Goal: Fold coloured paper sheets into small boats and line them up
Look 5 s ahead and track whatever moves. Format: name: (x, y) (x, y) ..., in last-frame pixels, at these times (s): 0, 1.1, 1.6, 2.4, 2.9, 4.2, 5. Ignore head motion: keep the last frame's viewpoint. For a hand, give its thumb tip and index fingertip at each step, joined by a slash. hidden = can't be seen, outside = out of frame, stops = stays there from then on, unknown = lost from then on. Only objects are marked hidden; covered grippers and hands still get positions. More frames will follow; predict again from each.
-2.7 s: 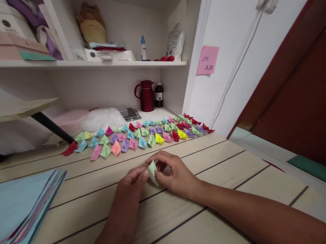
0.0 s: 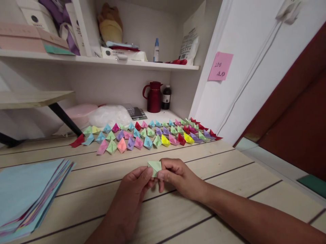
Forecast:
light green paper boat: (154, 168) (155, 173) (155, 173) (155, 174) (155, 175) (156, 179) (155, 179)
left hand: (154, 168)/(155, 181) (153, 173)/(153, 172) (152, 173)/(154, 172) (150, 178)/(153, 179) (152, 178)/(154, 181) (153, 176)/(153, 178) (149, 179)/(151, 179)
right hand: (158, 175)/(163, 183) (159, 172)/(157, 172) (158, 173)/(157, 174) (158, 178)/(154, 171) (159, 175)/(157, 176) (159, 172)/(158, 174) (159, 174)/(158, 178)

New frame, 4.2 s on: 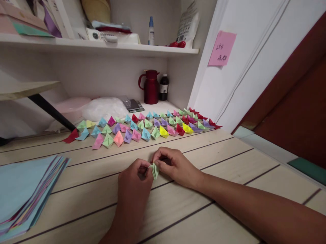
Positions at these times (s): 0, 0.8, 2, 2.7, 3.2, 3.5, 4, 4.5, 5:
left hand: (151, 168)/(152, 170) (148, 171)/(149, 171) (148, 179)/(150, 173) (149, 174)/(152, 172) (151, 175)/(151, 172) (150, 170)/(149, 176) (146, 176)/(151, 173) (142, 178)/(153, 167) (140, 178)/(150, 173)
right hand: (157, 164)/(156, 166) (157, 166)/(156, 170) (160, 170)/(151, 171) (159, 169)/(157, 169) stops

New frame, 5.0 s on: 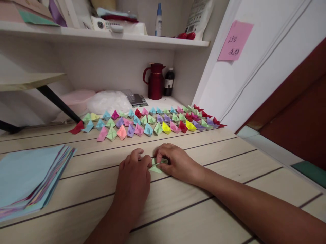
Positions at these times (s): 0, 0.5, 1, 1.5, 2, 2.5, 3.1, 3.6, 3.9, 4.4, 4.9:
left hand: (142, 170)/(152, 166) (147, 168)/(155, 163) (148, 166)/(148, 169) (149, 168)/(150, 171) (155, 169)/(156, 166) (151, 168)/(152, 171) (149, 167)/(151, 169) (148, 168)/(151, 171) (147, 167)/(150, 169) (148, 166)/(149, 167) (146, 170)/(156, 165)
right hand: (160, 164)/(159, 164) (160, 165)/(159, 163) (160, 165)/(160, 164) (162, 166)/(155, 165) (161, 165)/(159, 167) (160, 167)/(158, 166) (160, 167)/(157, 164) (158, 168)/(158, 168) (158, 168)/(158, 170) (157, 166)/(152, 167) (156, 167)/(156, 165)

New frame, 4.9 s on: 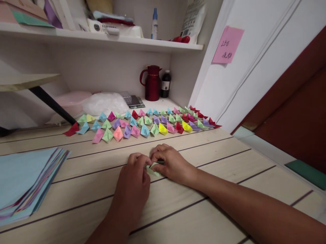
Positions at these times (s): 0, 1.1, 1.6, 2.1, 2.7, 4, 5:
light green paper boat: (153, 169) (158, 169) (158, 169) (159, 170) (154, 161) (151, 165) (154, 148)
left hand: (141, 172)/(152, 166) (149, 174)/(154, 171) (153, 173)/(155, 171) (155, 174)/(157, 171) (149, 163)/(148, 168) (155, 168)/(153, 166) (153, 159)/(149, 169)
right hand: (152, 169)/(152, 167) (159, 167)/(157, 168) (161, 168)/(156, 167) (164, 163)/(157, 168) (159, 163)/(158, 161) (159, 159)/(153, 158) (154, 159)/(158, 158)

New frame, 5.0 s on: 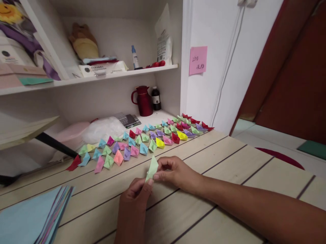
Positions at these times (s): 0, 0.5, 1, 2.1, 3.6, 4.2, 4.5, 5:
light green paper boat: (152, 169) (155, 172) (155, 171) (155, 181) (164, 181) (169, 185) (170, 191) (168, 189)
left hand: (153, 179)/(152, 191) (154, 181)/(154, 183) (151, 177)/(154, 189) (151, 192)/(150, 180) (162, 194)/(167, 195) (160, 195)/(167, 198) (161, 196)/(166, 202) (162, 196)/(167, 204)

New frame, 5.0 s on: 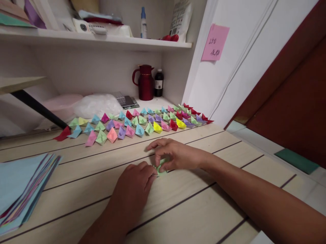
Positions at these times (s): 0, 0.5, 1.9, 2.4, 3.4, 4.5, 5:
light green paper boat: (160, 168) (162, 174) (107, 142) (58, 140) (74, 140) stops
left hand: (154, 174)/(157, 182) (154, 176)/(159, 179) (99, 155)/(104, 155) (51, 148)/(57, 150) (69, 148)/(75, 151) (68, 150)/(75, 152) (68, 150)/(76, 149)
right hand: (161, 171)/(159, 169) (161, 170)/(163, 174) (153, 152)/(152, 155) (151, 152)/(151, 157) (150, 151)/(151, 156) stops

